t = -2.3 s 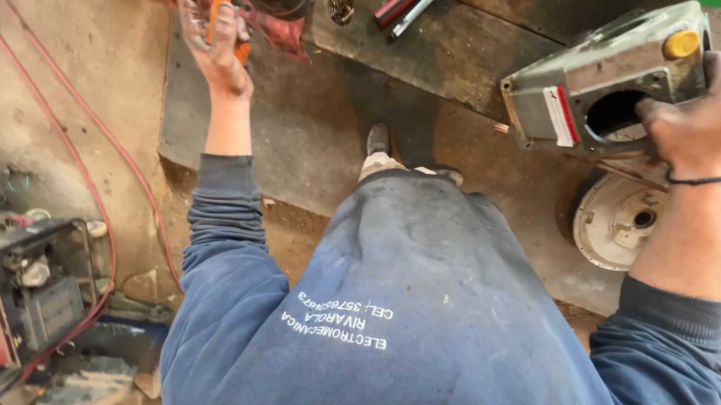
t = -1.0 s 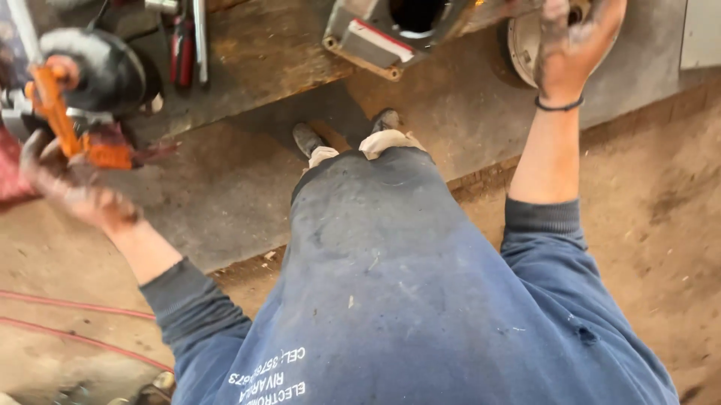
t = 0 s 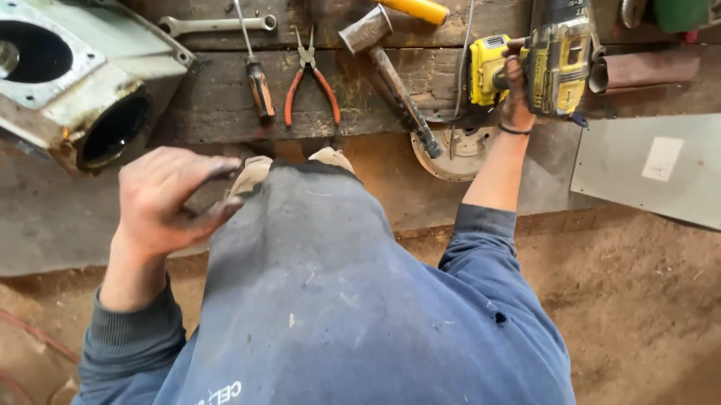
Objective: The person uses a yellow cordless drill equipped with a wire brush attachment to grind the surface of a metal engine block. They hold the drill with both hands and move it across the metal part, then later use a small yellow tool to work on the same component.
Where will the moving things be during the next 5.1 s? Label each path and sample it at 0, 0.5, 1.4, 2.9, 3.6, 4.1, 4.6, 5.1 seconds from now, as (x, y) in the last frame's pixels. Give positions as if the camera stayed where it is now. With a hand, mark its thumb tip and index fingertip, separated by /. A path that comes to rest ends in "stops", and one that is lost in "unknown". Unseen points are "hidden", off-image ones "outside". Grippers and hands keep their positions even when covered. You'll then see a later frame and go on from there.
yellow cordless drill: (554, 62) (546, 81) (504, 159) (546, 222) (597, 159) (564, 148) (572, 149) (548, 138)
dirty red rag: hidden hidden hidden outside (606, 17) outside outside outside
small wire brush attachment: hidden hidden (525, 69) (573, 144) (615, 57) (581, 42) (588, 36) (561, 47)
left hand: (240, 196)/(230, 165) (349, 144)/(349, 120) (537, 98)/(537, 111) outside (515, 91)/(519, 93) (537, 73)/(571, 87) (512, 103)/(525, 93) (578, 59)/(591, 94)
right hand: (512, 58)/(518, 45) (499, 80)/(512, 67) (507, 163)/(515, 150) (514, 221)/(529, 212) (559, 163)/(567, 140) (523, 150)/(537, 130) (530, 151)/(540, 126) (493, 135)/(522, 115)

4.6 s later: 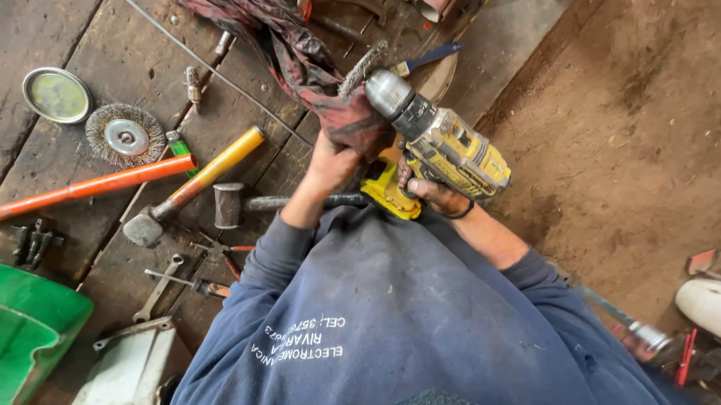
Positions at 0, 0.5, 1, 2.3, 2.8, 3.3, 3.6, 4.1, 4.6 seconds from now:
yellow cordless drill: (445, 146) (418, 160) (405, 175) (450, 124) (449, 146) (437, 152) (400, 163) (396, 150) (448, 157)
dirty red rag: (310, 68) (310, 61) (302, 60) (278, 119) (305, 168) stops
small wire brush attachment: (363, 68) (358, 75) (348, 92) (295, 78) stops
large wire wheel brush: (125, 136) (125, 136) (125, 136) (125, 136) (180, 119) (232, 102) (261, 93) (301, 95) (346, 114)
left hand: (371, 139)/(375, 118) (366, 120)/(416, 96) (356, 111)/(396, 101) (301, 134)/(268, 138) unknown
right hand: (412, 187)/(406, 146) (383, 173)/(384, 150) (398, 183)/(392, 155) (417, 166)/(416, 126) (422, 175)/(417, 146) (433, 165)/(420, 164) (390, 184)/(387, 169) (391, 173)/(388, 141) (444, 192)/(438, 175)

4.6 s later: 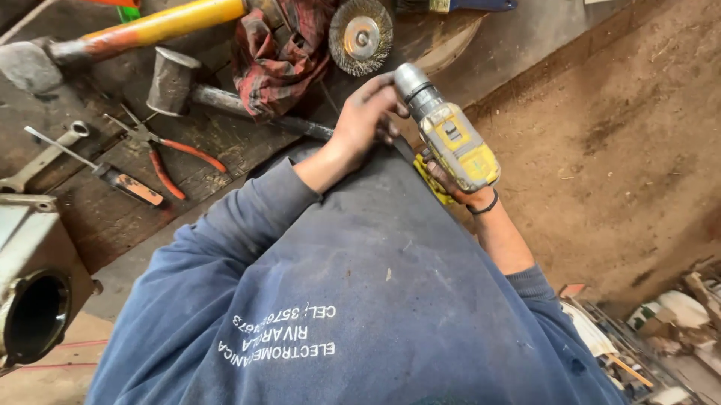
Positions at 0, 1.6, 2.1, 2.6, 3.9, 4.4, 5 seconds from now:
yellow cordless drill: (451, 135) (498, 88) (470, 80) (529, 98) (412, 178) (254, 266) (111, 337)
large wire wheel brush: (362, 37) hidden hidden hidden (337, 99) (164, 186) outside
right hand: (428, 169)/(430, 149) (464, 83)/(472, 64) (452, 101)/(455, 79) (520, 140)/(536, 101) (376, 181)/(368, 163) (272, 242)/(267, 230) (125, 309)/(99, 309)

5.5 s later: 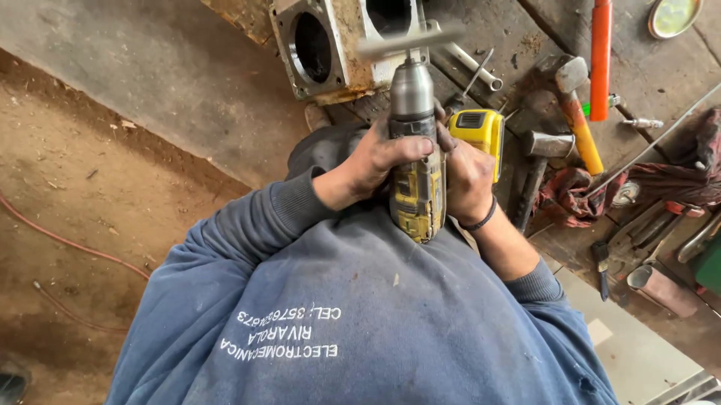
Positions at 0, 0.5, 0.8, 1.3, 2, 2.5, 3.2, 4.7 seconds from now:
left hand: (426, 141)/(441, 113) (425, 148)/(437, 117) (422, 148)/(434, 120) (421, 151)/(433, 121) (416, 149)/(430, 121) (414, 155)/(428, 125) stops
right hand: (424, 154)/(437, 115) (419, 156)/(432, 117) (418, 156)/(427, 124) (414, 158)/(419, 144) (409, 160)/(421, 125) (404, 162)/(422, 125) (403, 166)/(419, 130) (396, 165)/(409, 132)

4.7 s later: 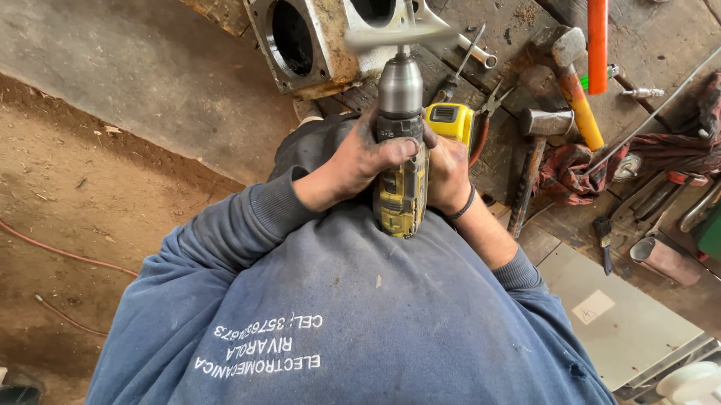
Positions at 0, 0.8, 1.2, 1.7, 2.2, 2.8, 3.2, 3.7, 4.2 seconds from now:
yellow cordless drill: (401, 160) (400, 157) (400, 144) (396, 151) (394, 157) (392, 158) (392, 164) (395, 167) (411, 153)
large wire wheel brush: (402, 36) (401, 34) (408, 14) (397, 28) (392, 34) (389, 36) (396, 43) (399, 47) (420, 32)
left hand: (411, 147)/(422, 120) (410, 147)/(421, 120) (408, 129)/(421, 108) (403, 141)/(413, 108) (402, 147)/(410, 112) (397, 149)/(406, 112) (400, 157)/(409, 120) (404, 158)/(413, 123) (426, 138)/(432, 111)
right hand: (394, 159)/(404, 124) (393, 157)/(402, 122) (393, 153)/(401, 127) (396, 146)/(404, 119) (391, 156)/(397, 129) (388, 156)/(394, 129) (390, 162)/(396, 138) (388, 166)/(396, 144) (398, 157)/(405, 136)

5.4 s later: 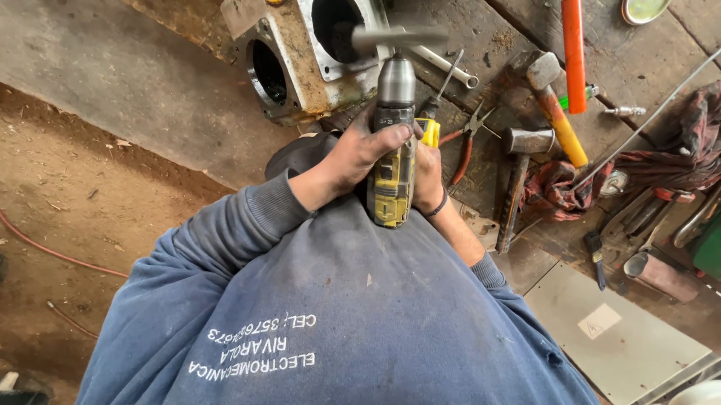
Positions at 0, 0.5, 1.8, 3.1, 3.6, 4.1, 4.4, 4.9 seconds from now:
yellow cordless drill: (392, 154) (403, 138) (421, 86) (411, 96) (400, 89) (400, 96) (400, 95) (392, 115)
large wire wheel brush: (399, 37) (401, 12) outside outside outside outside outside outside
left hand: (404, 133)/(409, 113) (411, 113)/(423, 100) (415, 61)/(432, 47) (402, 67)/(419, 45) (384, 63)/(407, 36) (385, 69)/(406, 42) (385, 69)/(408, 44) (371, 91)/(402, 69)
right hand: (381, 162)/(387, 142) (391, 145)/(394, 120) (414, 103)/(408, 92) (401, 109)/(402, 79) (392, 112)/(391, 69) (394, 111)/(390, 68) (391, 117)/(390, 72) (394, 127)/(390, 89)

